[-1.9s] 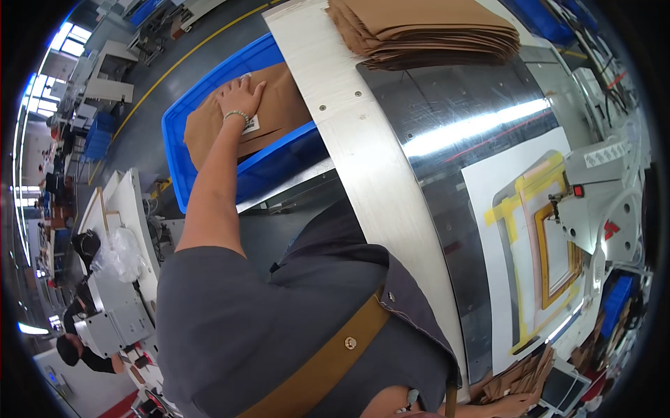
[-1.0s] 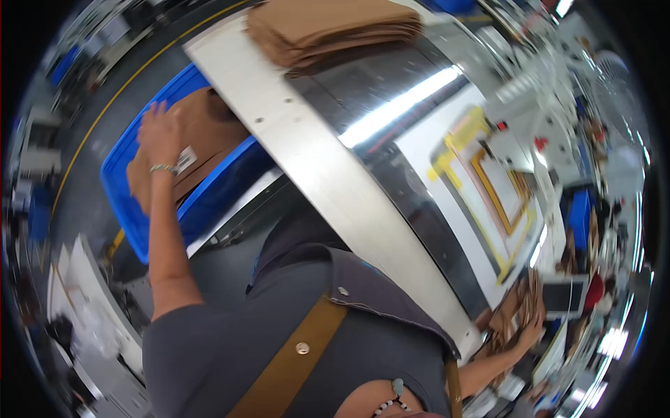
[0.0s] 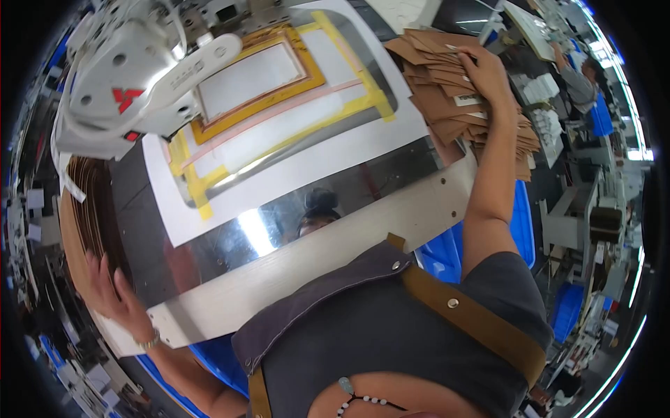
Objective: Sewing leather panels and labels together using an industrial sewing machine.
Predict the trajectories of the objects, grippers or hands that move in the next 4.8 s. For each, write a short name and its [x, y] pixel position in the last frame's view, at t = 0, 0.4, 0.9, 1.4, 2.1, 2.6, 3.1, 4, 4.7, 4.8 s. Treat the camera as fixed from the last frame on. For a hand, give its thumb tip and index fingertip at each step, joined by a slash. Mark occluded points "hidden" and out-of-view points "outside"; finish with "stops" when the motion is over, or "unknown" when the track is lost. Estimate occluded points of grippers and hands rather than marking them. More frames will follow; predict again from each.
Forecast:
left hand: [114, 276]/[104, 262] [187, 184]/[180, 164] [238, 160]/[226, 145] [233, 158]/[225, 151] [225, 155]/[222, 150] [234, 177]/[230, 150] [238, 167]/[214, 137] [232, 161]/[210, 137] [236, 158]/[212, 133] [236, 158]/[213, 132]
right hand: [465, 52]/[464, 48] [371, 92]/[367, 79] [278, 142]/[270, 127] [254, 145]/[248, 129] [252, 132]/[250, 128] [252, 72]/[248, 71] [232, 112]/[234, 105] [302, 77]/[300, 79] [305, 50]/[305, 54] [300, 57]/[298, 63]

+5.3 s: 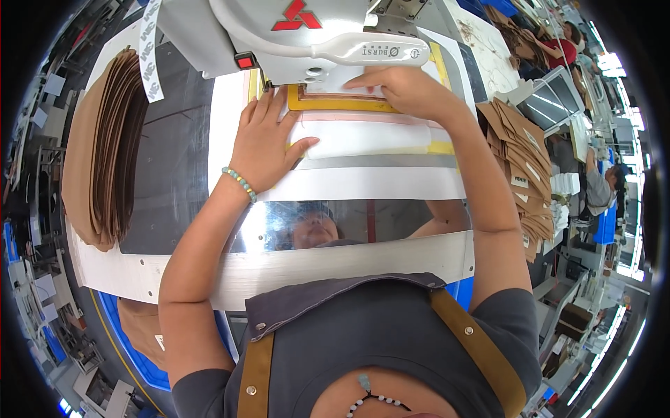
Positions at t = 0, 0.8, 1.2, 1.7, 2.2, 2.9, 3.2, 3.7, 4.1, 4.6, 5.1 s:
large brown leather panel: [82, 152] [82, 152] [83, 157] [119, 140] [188, 126] [297, 100] [344, 84] [353, 79] [353, 78] [351, 77] [349, 82]
left hand: [313, 139]/[296, 105] [111, 112]/[105, 113] [101, 116]/[99, 118] [160, 146]/[163, 135] [178, 185]/[180, 174] [195, 144]/[201, 128] [247, 121]/[260, 105] [250, 127]/[264, 110] [254, 123]/[267, 108] [255, 136]/[263, 107] [263, 139]/[264, 111]
right hand: [381, 85]/[356, 86] [417, 79]/[400, 69] [411, 82]/[394, 73] [372, 109]/[355, 102] [279, 140]/[269, 133] [385, 133]/[384, 132] [437, 129]/[435, 122] [442, 128]/[437, 118] [444, 130]/[441, 120] [435, 143]/[438, 120] [440, 143]/[442, 117]

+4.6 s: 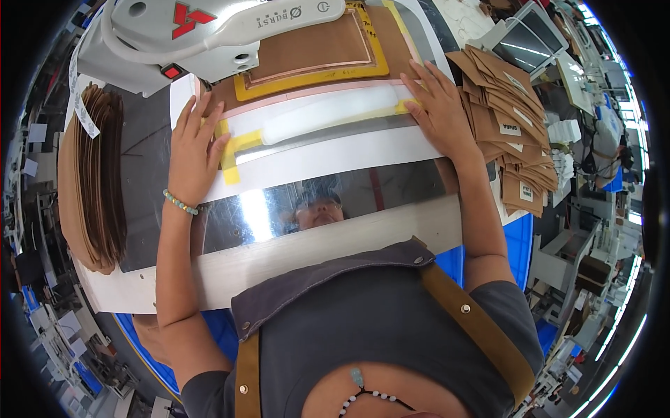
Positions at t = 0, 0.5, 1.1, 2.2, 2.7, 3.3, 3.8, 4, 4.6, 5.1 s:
small brown piece with white label: hidden hidden hidden [432, 26] [296, 56] [292, 57] [296, 56] [301, 52] stops
left hand: [219, 135]/[221, 105] [227, 135]/[222, 109] [215, 139]/[215, 113] [219, 134]/[217, 109] [212, 110]/[218, 86] [234, 73]/[244, 52] [239, 73]/[241, 56] [236, 73]/[240, 60] [233, 78]/[234, 60] [233, 77]/[233, 61]
right hand: [408, 103]/[406, 78] [413, 101]/[410, 75] [401, 108]/[405, 77] [445, 26]/[438, 18] [297, 50]/[291, 47] [282, 52]/[278, 50] [275, 70]/[264, 71] [276, 79]/[256, 85] [277, 76]/[258, 82] [280, 75]/[261, 82]

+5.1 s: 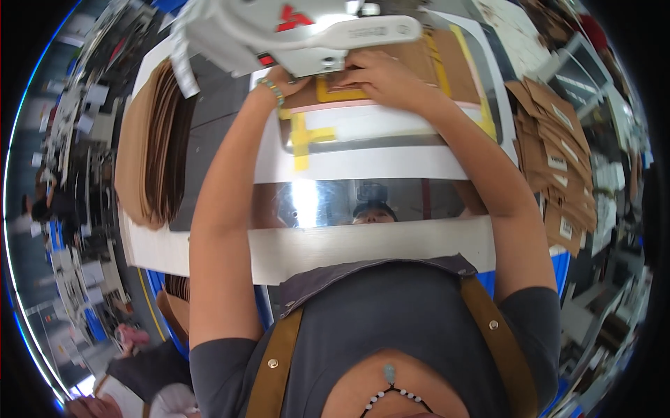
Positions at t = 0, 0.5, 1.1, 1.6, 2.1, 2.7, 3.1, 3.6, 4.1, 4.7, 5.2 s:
small brown piece with white label: [375, 65] [410, 48] [378, 72] [379, 93] [384, 108] [386, 108] [386, 109] [378, 109] [355, 110] [319, 114] [294, 118]
left hand: [308, 77]/[310, 62] [334, 52]/[332, 46] [321, 74]/[326, 62] [277, 85]/[279, 80] [300, 119]/[307, 108] [344, 128]/[357, 102] [346, 129]/[356, 101] [341, 128]/[350, 101] [360, 130]/[366, 103] [342, 123]/[351, 100] [329, 117]/[336, 95]
right hand: [356, 83]/[338, 86] [378, 66]/[356, 67] [369, 67]/[365, 64] [361, 81]/[339, 79] [361, 101]/[348, 101] [447, 110]/[429, 92] [441, 112]/[423, 88] [435, 107]/[421, 88] [409, 108]/[391, 89] [371, 109]/[360, 94] [377, 120]/[370, 105]

